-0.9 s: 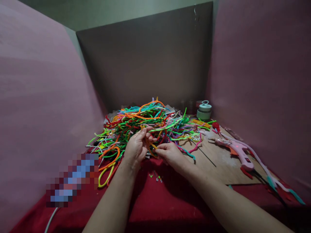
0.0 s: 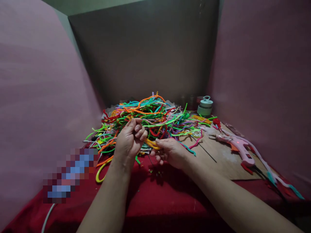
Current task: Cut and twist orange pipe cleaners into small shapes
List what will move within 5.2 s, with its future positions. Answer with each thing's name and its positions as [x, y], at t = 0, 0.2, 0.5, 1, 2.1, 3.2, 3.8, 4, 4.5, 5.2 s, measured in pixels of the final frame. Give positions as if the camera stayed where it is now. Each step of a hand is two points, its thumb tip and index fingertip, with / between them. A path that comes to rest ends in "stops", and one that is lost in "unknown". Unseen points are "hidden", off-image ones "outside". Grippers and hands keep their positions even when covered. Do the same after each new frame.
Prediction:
orange pipe cleaner: [148, 142] [148, 143] [147, 142] [148, 127] [148, 125] [155, 131] [159, 132] [160, 132] [160, 135] [159, 136]
left hand: [136, 118]/[141, 121] [136, 119]/[141, 121] [134, 119]/[139, 119] [158, 131]/[158, 131] [157, 131]/[155, 134] [161, 132]/[158, 135] [162, 134]/[157, 138] [162, 137]/[163, 136] [161, 140]/[161, 144] [160, 140]/[161, 142]
right hand: [155, 141]/[152, 147] [153, 144]/[153, 153] [152, 145]/[153, 152] [161, 135]/[157, 140] [157, 141]/[159, 150] [159, 141]/[159, 143] [161, 138]/[162, 141] [161, 139]/[163, 141] [160, 144]/[162, 145] [162, 145]/[162, 145]

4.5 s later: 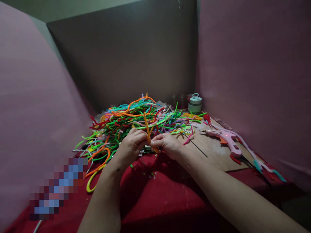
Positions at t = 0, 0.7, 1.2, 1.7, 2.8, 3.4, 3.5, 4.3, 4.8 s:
orange pipe cleaner: [149, 137] [148, 137] [148, 140] [142, 142] [145, 138] [148, 133] [150, 133] [150, 145] [146, 149]
left hand: [150, 141]/[150, 145] [149, 141]/[150, 143] [149, 142]/[151, 144] [146, 145]/[143, 151] [147, 141]/[146, 143] [146, 136]/[146, 138] [147, 137]/[148, 138] [146, 142]/[144, 145] [146, 145]/[144, 149]
right hand: [150, 146]/[152, 147] [151, 146]/[152, 146] [152, 144]/[152, 145] [149, 146]/[148, 152] [150, 143]/[148, 148] [148, 139]/[150, 144] [150, 139]/[151, 143] [152, 133]/[148, 140] [146, 149]/[149, 148]

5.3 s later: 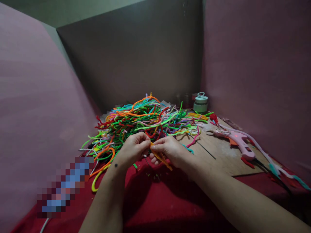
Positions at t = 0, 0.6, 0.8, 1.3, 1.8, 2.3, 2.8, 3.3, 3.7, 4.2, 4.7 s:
orange pipe cleaner: [155, 150] [156, 143] [156, 145] [154, 141] [154, 143] [156, 148] [160, 134] [161, 133] [162, 135] [163, 136] [167, 132]
left hand: [152, 142]/[150, 145] [154, 138]/[155, 139] [155, 137]/[155, 143] [154, 136]/[152, 144] [155, 137]/[149, 144] [156, 138]/[153, 143] [164, 142]/[162, 149] [163, 144]/[161, 148] [165, 144]/[162, 154] [163, 147]/[163, 151] [160, 140]/[162, 137]
right hand: [150, 149]/[150, 152] [151, 144]/[152, 148] [152, 145]/[153, 149] [153, 147]/[154, 150] [152, 146]/[151, 151] [151, 147]/[152, 150] [158, 135]/[157, 136] [160, 130]/[159, 132] [160, 132]/[162, 130] [165, 127]/[167, 129] [168, 125]/[171, 125]

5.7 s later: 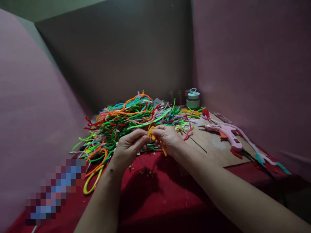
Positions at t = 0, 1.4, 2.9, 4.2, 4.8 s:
left hand: [149, 138]/[151, 140] [148, 138]/[145, 133] [156, 141]/[153, 126] [151, 139]/[154, 139] [152, 135]/[153, 142]
right hand: [151, 133]/[153, 132] [149, 133]/[153, 136] [150, 130]/[152, 132] [151, 130]/[153, 131] [154, 127]/[155, 130]

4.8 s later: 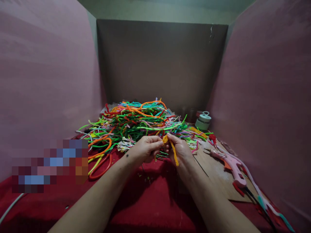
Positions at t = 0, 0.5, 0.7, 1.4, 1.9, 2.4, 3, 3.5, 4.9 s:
orange pipe cleaner: [167, 140] [161, 136] [159, 133] [161, 134] [161, 134] [162, 136] [163, 137] [163, 141] [162, 138]
left hand: [165, 142]/[164, 148] [160, 139]/[158, 143] [156, 137]/[155, 141] [159, 139]/[159, 142] [160, 140]/[157, 143] [159, 138]/[161, 139] [161, 140]/[160, 143] [160, 144]/[156, 145] [163, 144]/[161, 148]
right hand: [167, 134]/[167, 138] [164, 135]/[164, 140] [160, 142]/[160, 145] [165, 134]/[168, 136] [161, 137]/[161, 141] [163, 135]/[163, 138] [168, 132]/[165, 136] [165, 135]/[165, 137] [164, 135]/[165, 136]

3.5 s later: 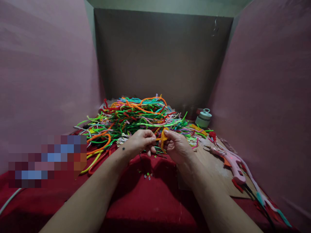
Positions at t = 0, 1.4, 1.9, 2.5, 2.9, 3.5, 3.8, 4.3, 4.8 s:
left hand: [160, 140]/[156, 142] [163, 140]/[161, 144] [164, 141]/[160, 147] [162, 145]/[157, 148] [160, 143]/[156, 147] [159, 139]/[157, 142] [160, 139]/[160, 143] [159, 137]/[157, 138] [162, 145]/[162, 140]
right hand: [165, 131]/[165, 134] [164, 131]/[165, 133] [165, 133]/[167, 134] [163, 132]/[164, 136] [163, 131]/[161, 133] [160, 128]/[159, 131] [163, 132]/[159, 133] [162, 130]/[161, 136] [162, 133]/[161, 136]

